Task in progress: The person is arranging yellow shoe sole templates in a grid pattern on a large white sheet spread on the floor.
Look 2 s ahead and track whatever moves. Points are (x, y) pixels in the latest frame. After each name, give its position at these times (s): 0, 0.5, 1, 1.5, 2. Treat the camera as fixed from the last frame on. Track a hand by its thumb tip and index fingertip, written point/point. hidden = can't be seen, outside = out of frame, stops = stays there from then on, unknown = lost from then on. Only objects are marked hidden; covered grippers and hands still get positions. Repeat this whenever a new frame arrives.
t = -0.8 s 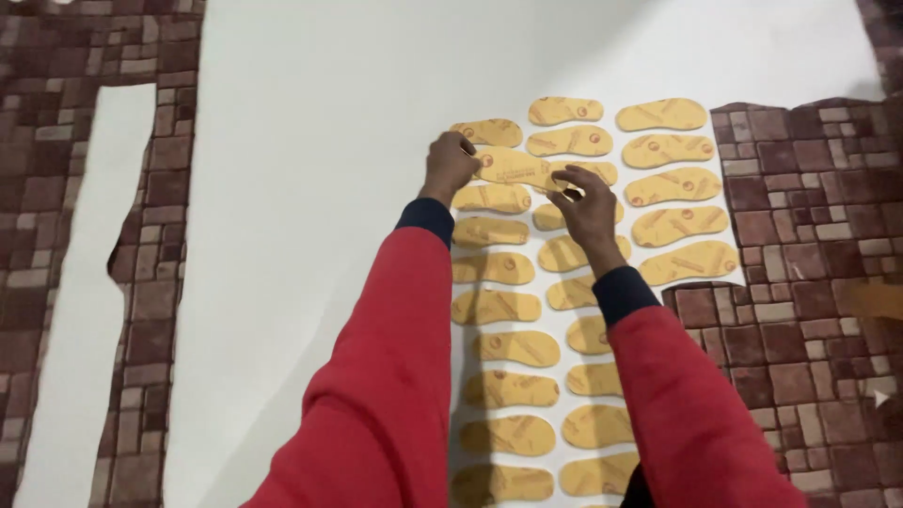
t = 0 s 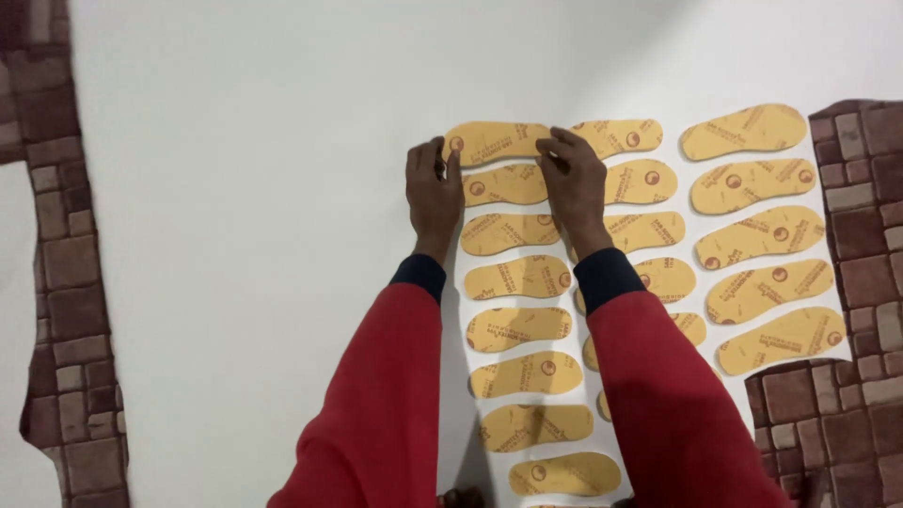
yellow shoe sole template: (498, 141) (495, 139) (495, 138) (494, 147) (498, 162)
left hand: (454, 152)/(442, 141) (452, 153)/(441, 140) (451, 156)/(439, 142) (450, 159)/(440, 144) (548, 233)/(540, 228)
right hand: (543, 156)/(541, 140) (537, 154)/(538, 138) (538, 154)/(542, 136) (535, 152)/(536, 140) (590, 240)/(576, 226)

